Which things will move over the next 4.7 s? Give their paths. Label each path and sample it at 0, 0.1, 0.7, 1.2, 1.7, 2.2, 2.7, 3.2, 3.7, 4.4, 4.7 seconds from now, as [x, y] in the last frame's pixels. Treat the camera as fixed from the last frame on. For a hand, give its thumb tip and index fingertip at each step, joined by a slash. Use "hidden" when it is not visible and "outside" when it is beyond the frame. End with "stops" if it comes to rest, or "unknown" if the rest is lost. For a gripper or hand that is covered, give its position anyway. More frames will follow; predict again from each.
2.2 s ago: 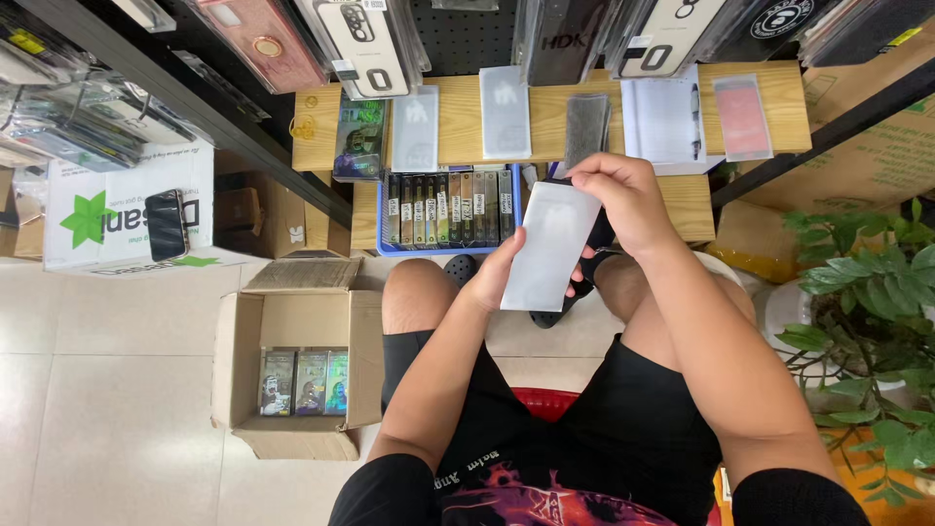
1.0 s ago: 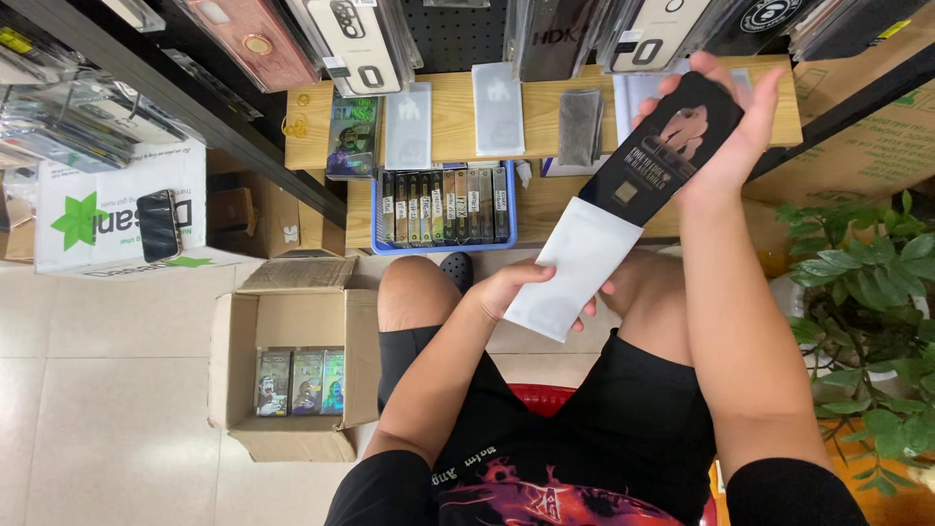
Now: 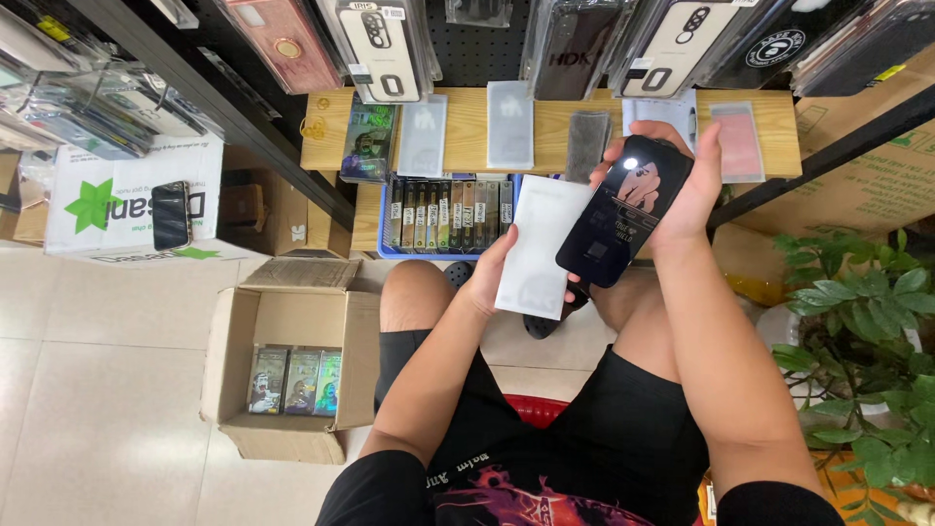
white protective sleeve: [544, 247] [534, 240] [455, 137] [471, 117] stops
black printed glass screen protector: [624, 212] [620, 215] [601, 225] [603, 208] [565, 223] [534, 224] [510, 209] [512, 208] [548, 236] [542, 233] [537, 230]
left hand: [520, 229]/[570, 242] [518, 223]/[562, 230] [452, 147]/[440, 136] [496, 142]/[501, 140] [532, 194]/[594, 199] [500, 191]/[555, 193] [464, 190]/[532, 186] [470, 181]/[543, 187] [517, 209]/[573, 222] [508, 209]/[558, 208] [506, 208]/[554, 203]
right hand: [721, 133]/[630, 131] [714, 135]/[626, 134] [670, 133]/[591, 149] [675, 115]/[593, 131] [626, 162]/[584, 121] [542, 232]/[529, 174] [512, 302]/[489, 255] [505, 315]/[478, 279] [561, 241]/[536, 180] [559, 224]/[554, 163] [554, 232]/[553, 169]

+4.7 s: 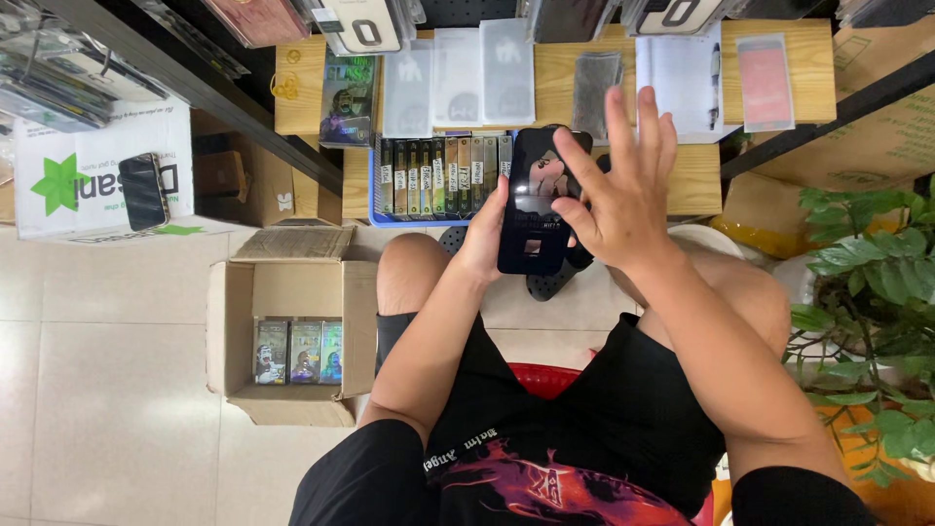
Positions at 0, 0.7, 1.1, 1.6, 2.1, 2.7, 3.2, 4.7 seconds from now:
black printed glass screen protector: [539, 202] [484, 167] [492, 171] [484, 165] [519, 184] [549, 208] [544, 201] [463, 150]
left hand: [503, 178]/[557, 169] [435, 137]/[516, 134] [444, 151]/[522, 148] [439, 143]/[512, 134] [474, 156]/[535, 145] [535, 184]/[578, 175] [501, 174]/[562, 169] [415, 139]/[448, 104]
right hand: [558, 208]/[557, 134] [488, 298]/[461, 253] [518, 257]/[495, 207] [491, 294]/[466, 248] [531, 237]/[513, 179] [548, 221]/[535, 148] [590, 200]/[594, 121] [518, 245]/[512, 206]

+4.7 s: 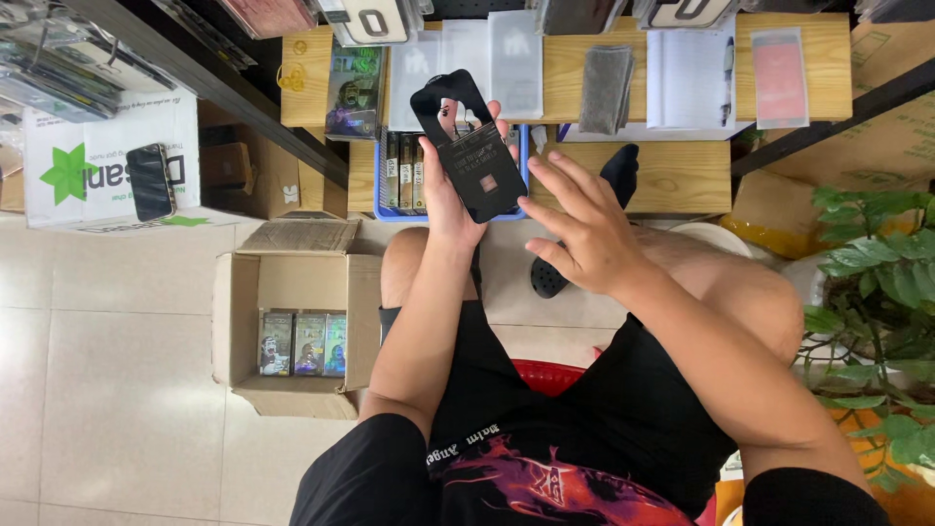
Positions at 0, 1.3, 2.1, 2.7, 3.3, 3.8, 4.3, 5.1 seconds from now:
black printed glass screen protector: [469, 146] [487, 157] [494, 159] [552, 189] [577, 206] [623, 192] [659, 184] [624, 203]
left hand: [420, 134]/[454, 99] [442, 138]/[476, 119] [452, 136]/[479, 117] [534, 211]/[558, 147] [573, 272]/[582, 164] [567, 220]/[551, 133] [557, 183]/[571, 153] [515, 161]/[526, 150]
right hand: [523, 243]/[518, 203] [515, 272]/[507, 222] [525, 287]/[509, 227] [557, 272]/[535, 203] [612, 215]/[592, 134] [692, 155]/[628, 110] [738, 141]/[645, 104] [706, 143]/[615, 143]

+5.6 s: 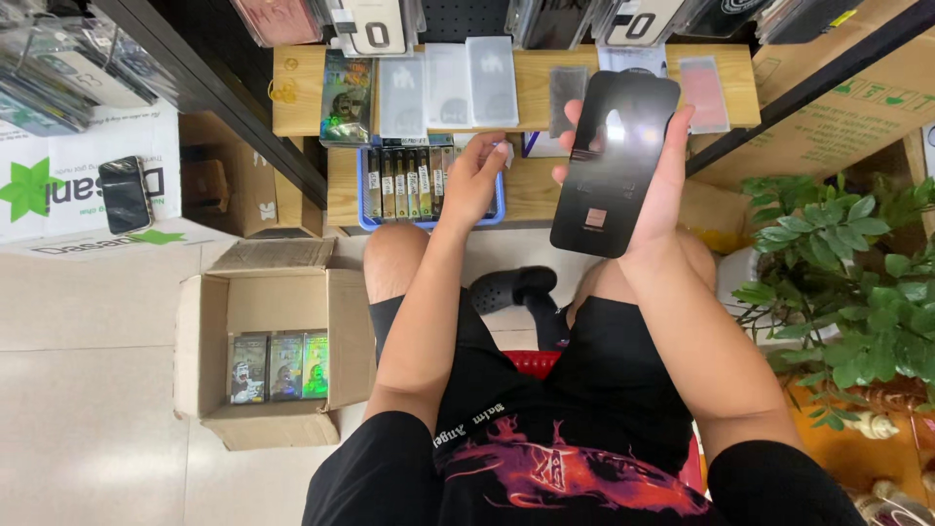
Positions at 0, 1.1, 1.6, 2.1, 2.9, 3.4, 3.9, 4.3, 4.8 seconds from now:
black printed glass screen protector: [615, 164] [592, 169] [594, 164] [519, 135] [518, 107] [491, 95] [540, 129] [523, 113] [490, 73]
grey folded cleaning cloth: [567, 94] [567, 94] [567, 94] [567, 94] [573, 102] [571, 115] [563, 63] [531, 100] [500, 160]
left hand: [501, 147]/[505, 139] [514, 151]/[513, 146] [519, 148]/[531, 130] [515, 131]/[525, 99] [482, 89]/[533, 73] [459, 80]/[502, 60] [529, 100]/[542, 86] [487, 96]/[527, 86] [454, 66]/[496, 46]
right hand: [689, 111]/[597, 96] [645, 128]/[588, 119] [651, 123]/[586, 97] [540, 94]/[554, 54] [575, 109]/[595, 92] [578, 112]/[583, 101] [573, 59]/[571, 48] [536, 118]/[517, 98] [511, 164]/[494, 155]

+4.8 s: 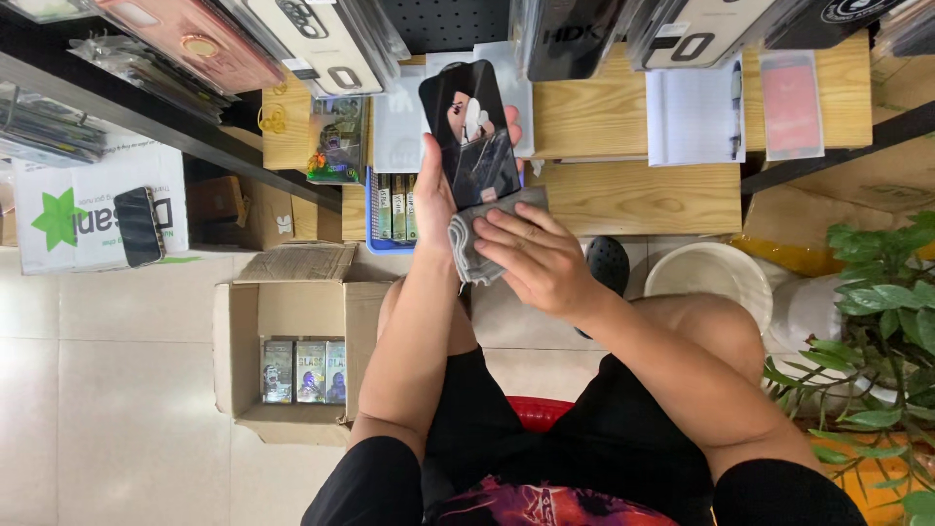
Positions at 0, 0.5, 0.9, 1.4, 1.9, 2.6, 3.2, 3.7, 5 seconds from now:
black printed glass screen protector: [472, 139] [522, 177] [531, 190] [487, 158] [551, 194] [542, 216] [485, 165] [521, 181] [463, 157]
grey folded cleaning cloth: [489, 234] [578, 157] [584, 130] [520, 211] [596, 130] [547, 168] [472, 268] [628, 133] [481, 268]
left hand: [426, 133]/[479, 106] [501, 160]/[528, 126] [507, 173]/[545, 140] [460, 142]/[503, 115] [531, 179]/[562, 149] [524, 189]/[549, 180] [441, 153]/[491, 122] [485, 158]/[536, 137] [418, 146]/[457, 111]
right hand: [493, 257]/[473, 244] [586, 135]/[599, 126] [580, 128]/[611, 109] [517, 208]/[539, 203] [601, 125]/[615, 117] [559, 160]/[560, 160] [497, 250]/[479, 258] [647, 127]/[656, 117] [484, 280]/[464, 275]

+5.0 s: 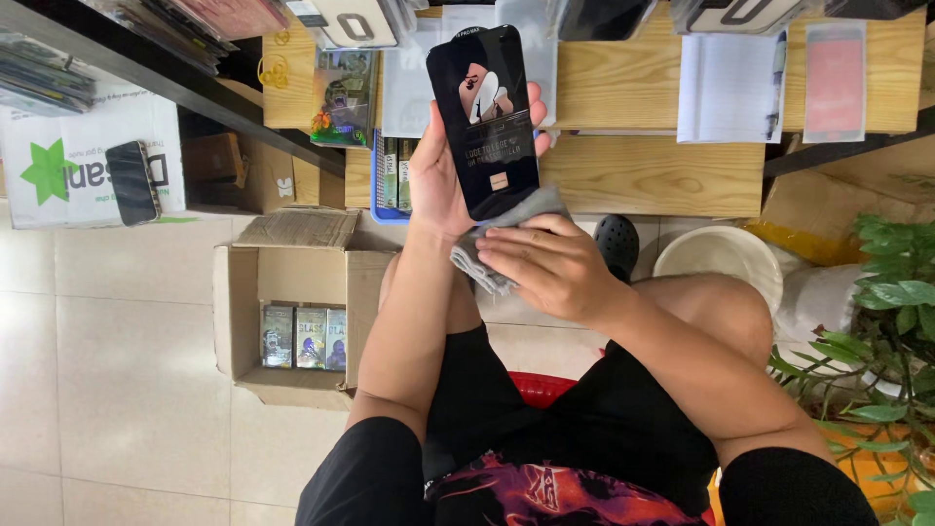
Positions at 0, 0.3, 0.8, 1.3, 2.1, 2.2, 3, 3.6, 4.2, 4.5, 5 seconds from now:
black printed glass screen protector: [485, 123] [505, 133] [583, 165] [566, 160] [551, 146] [553, 146] [525, 120] [465, 110] [487, 113] [501, 115] [502, 115]
grey folded cleaning cloth: [500, 245] [651, 169] [688, 121] [679, 126] [648, 108] [652, 98] [535, 158] [500, 246] [556, 197] [528, 202] [526, 210]
left hand: [437, 108]/[482, 69] [454, 114]/[503, 83] [535, 130]/[593, 113] [521, 130]/[575, 107] [506, 117]/[559, 93] [509, 115]/[563, 92] [481, 105]/[541, 88] [413, 98]/[453, 51] [436, 104]/[479, 60] [451, 117]/[493, 70] [453, 116]/[491, 66]
right hand: [501, 259]/[480, 253] [677, 132]/[674, 118] [731, 78]/[710, 78] [726, 72]/[693, 92] [668, 90]/[671, 89] [669, 88]/[672, 85] [522, 207]/[502, 168] [515, 242]/[503, 230] [550, 193]/[566, 180] [520, 198]/[543, 196] [525, 203]/[537, 204]

